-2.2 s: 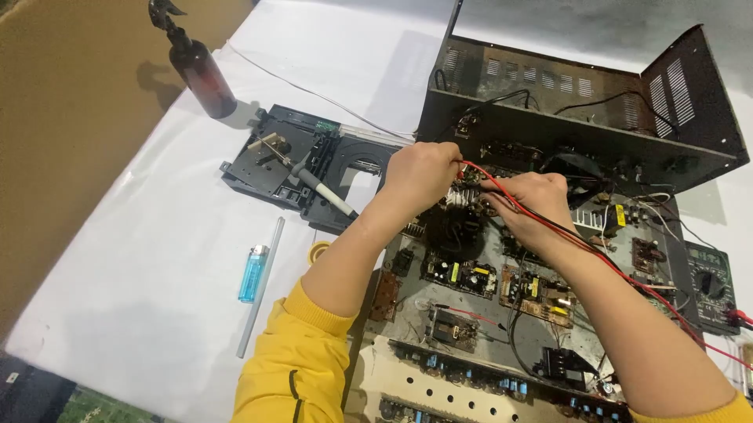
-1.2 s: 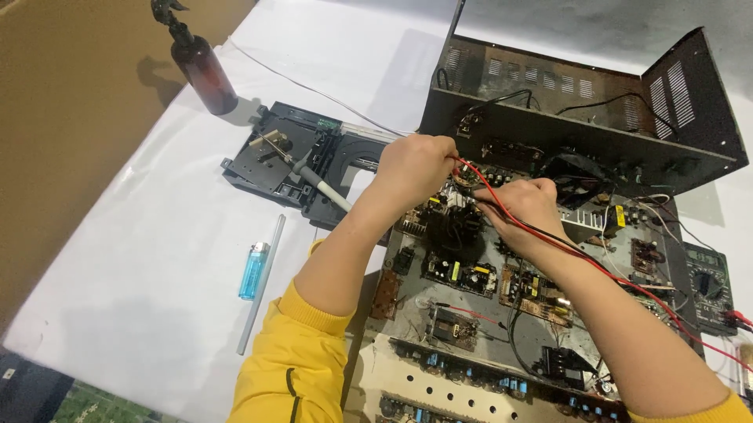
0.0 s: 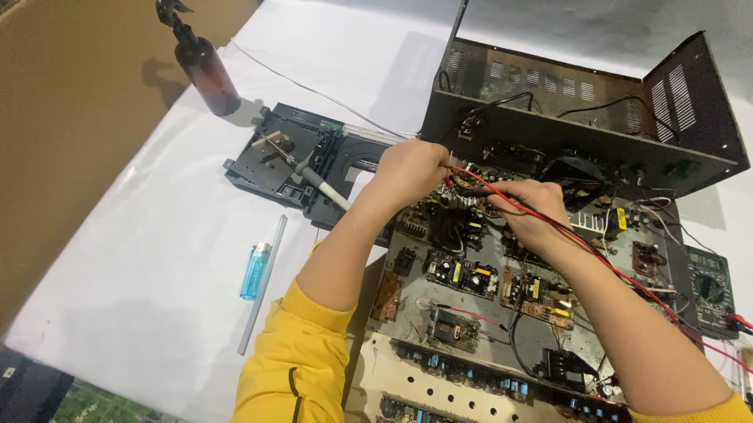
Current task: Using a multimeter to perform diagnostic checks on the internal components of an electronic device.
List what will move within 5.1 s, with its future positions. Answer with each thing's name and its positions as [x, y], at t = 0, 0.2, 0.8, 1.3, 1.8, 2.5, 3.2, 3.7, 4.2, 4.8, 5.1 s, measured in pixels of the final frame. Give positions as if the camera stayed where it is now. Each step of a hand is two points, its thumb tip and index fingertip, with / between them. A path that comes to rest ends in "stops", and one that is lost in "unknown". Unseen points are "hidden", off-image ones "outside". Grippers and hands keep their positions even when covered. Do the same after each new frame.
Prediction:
red multimeter probe: [448, 175] [449, 172] [444, 158] [445, 159] [446, 163] [448, 163] [460, 165] [457, 173] [448, 177] [452, 167] [448, 161]
black multimeter probe: [478, 193] [480, 191] [500, 182] [491, 188] [487, 192] [485, 198] [482, 201] [486, 199] [484, 202] [485, 202] [493, 190]
left hand: [442, 172]/[445, 171] [442, 170]/[446, 168] [437, 156]/[440, 152] [439, 157]/[443, 156] [440, 158]/[446, 159] [442, 159]/[447, 158] [453, 165]/[458, 166] [449, 174]/[454, 175] [440, 179]/[447, 177] [444, 167]/[451, 166] [442, 164]/[448, 162]
right hand: [494, 192]/[486, 187] [497, 197]/[490, 187] [510, 191]/[503, 184] [503, 191]/[494, 182] [490, 196]/[484, 200] [488, 197]/[483, 192] [482, 199]/[481, 202] [490, 198]/[484, 195] [486, 200]/[479, 200] [486, 203]/[481, 199] [502, 192]/[496, 191]

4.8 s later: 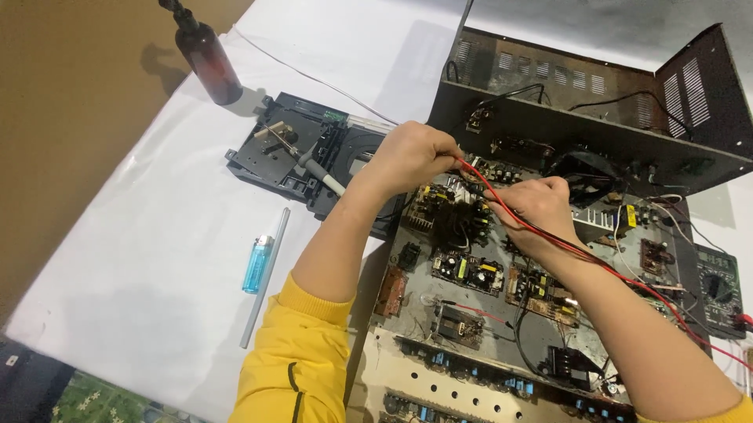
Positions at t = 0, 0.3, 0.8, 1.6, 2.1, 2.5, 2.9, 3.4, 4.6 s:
red multimeter probe: [461, 162] [457, 156] [461, 165] [460, 166] [455, 170] [454, 170] [452, 172] [459, 160] [535, 180]
black multimeter probe: [493, 199] [502, 186] [486, 195] [489, 197] [492, 195] [492, 196] [492, 197] [491, 198] [520, 182]
left hand: [453, 162]/[460, 161] [451, 159]/[457, 157] [455, 163]/[461, 163] [453, 167]/[457, 166] [446, 169]/[453, 169] [445, 168]/[455, 168] [443, 168]/[454, 168] [448, 159]/[456, 158] [461, 183]/[453, 183]
right hand: [494, 199]/[490, 195] [511, 188]/[505, 187] [493, 200]/[487, 196] [496, 199]/[489, 200] [497, 195]/[488, 193] [496, 195]/[490, 190] [492, 196]/[487, 194] [494, 199]/[488, 198] [523, 181]/[521, 171]

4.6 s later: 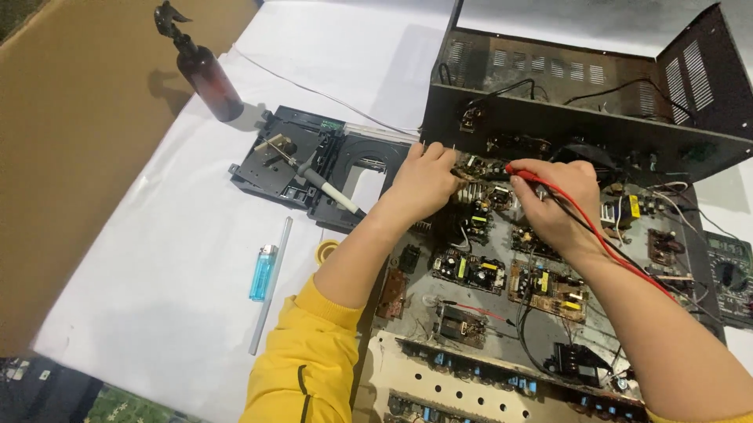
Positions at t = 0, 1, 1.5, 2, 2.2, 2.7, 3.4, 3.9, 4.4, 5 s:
red multimeter probe: [524, 175] [516, 180] [503, 193] [500, 196] [501, 196] [500, 196] [484, 187] [483, 189] [481, 189] [501, 184]
black multimeter probe: [508, 177] [499, 182] [481, 189] [481, 192] [481, 191] [483, 193] [488, 202] [489, 204] [485, 203] [492, 182]
left hand: [455, 182]/[447, 183] [456, 181]/[460, 178] [449, 175]/[451, 175] [446, 182]/[446, 183] [446, 182]/[443, 185] [444, 181]/[442, 185] [440, 182]/[443, 185] [438, 184]/[445, 183] [443, 174]/[447, 172] [471, 170]/[484, 153]
right hand: [511, 177]/[509, 167] [507, 178]/[504, 170] [497, 189]/[491, 185] [495, 190]/[489, 187] [495, 194]/[491, 188] [497, 195]/[491, 190] [495, 197]/[483, 189] [496, 196]/[483, 188] [494, 197]/[481, 191] [498, 177]/[501, 182]

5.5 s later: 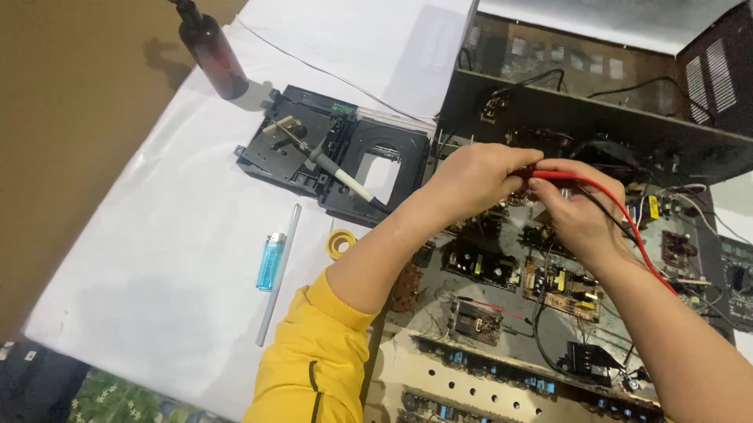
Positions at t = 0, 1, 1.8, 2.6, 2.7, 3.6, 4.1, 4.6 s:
red multimeter probe: [539, 174] [472, 145] [467, 149] [466, 149] [468, 148] [468, 158] stops
black multimeter probe: [526, 175] [522, 178] [504, 183] [509, 182] [510, 179] [499, 177] stops
left hand: [518, 181]/[541, 155] [474, 156]/[478, 147] [474, 158]/[469, 153] [472, 157]/[470, 150] [475, 155]/[472, 148] [470, 163]/[471, 157] stops
right hand: [534, 179]/[536, 170] [525, 182]/[519, 172] [513, 188]/[504, 179] [516, 188]/[507, 178] [519, 185]/[510, 175] [514, 187]/[505, 176] stops

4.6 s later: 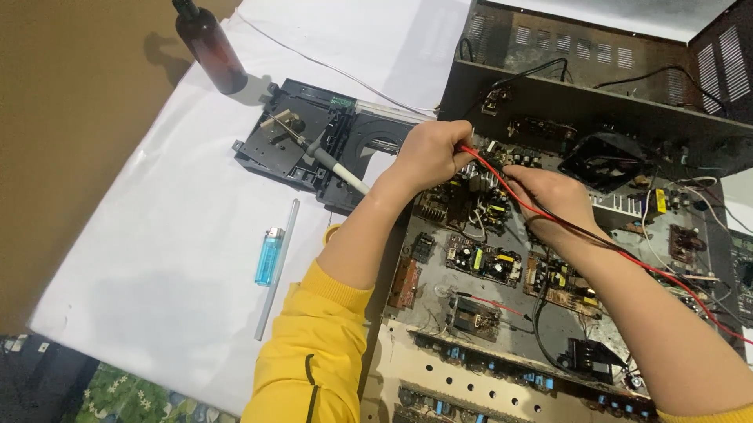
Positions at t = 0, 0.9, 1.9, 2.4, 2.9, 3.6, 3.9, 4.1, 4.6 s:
red multimeter probe: [465, 149] [453, 176] [459, 184] [461, 184] [454, 187] stops
black multimeter probe: [498, 168] [512, 178] [493, 188] [493, 187] [499, 196] stops
left hand: [467, 153]/[466, 149] [461, 180]/[462, 171] [458, 185]/[458, 190] [456, 186]/[455, 191] [460, 191]/[447, 192] stops
right hand: [511, 181]/[505, 169] [519, 180]/[525, 178] [506, 192]/[499, 189] [507, 192]/[500, 189] [497, 200]/[491, 201] [494, 202]/[489, 202] stops

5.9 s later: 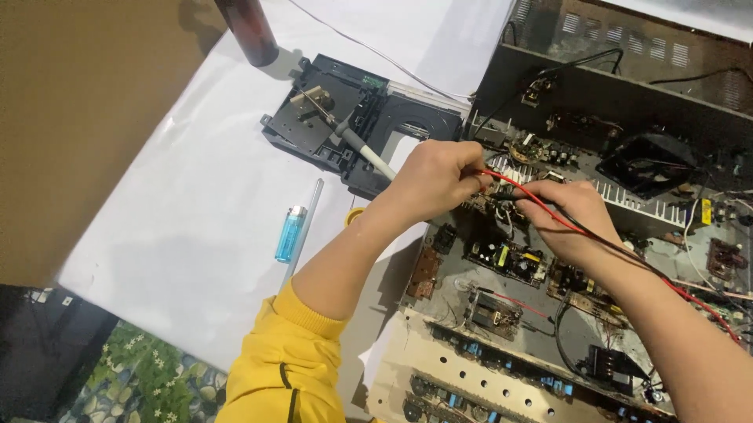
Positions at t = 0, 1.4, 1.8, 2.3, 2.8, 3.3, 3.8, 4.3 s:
red multimeter probe: [481, 173] [479, 176] [486, 180] [482, 175] [483, 175] [469, 160] stops
black multimeter probe: [508, 196] [507, 196] [510, 196] [508, 190] [506, 189] [522, 179] [516, 181] [513, 181]
left hand: [488, 180]/[471, 180] [483, 183]/[478, 180] [486, 186]/[478, 183] [486, 179]/[476, 178] [486, 180]/[476, 181] [478, 163]/[470, 165] stops
right hand: [521, 200]/[514, 201] [522, 200]/[512, 192] [520, 203]/[511, 193] [516, 200]/[512, 191] [515, 197]/[510, 188] [531, 181]/[520, 174] [524, 185]/[515, 174] [523, 186]/[512, 174]

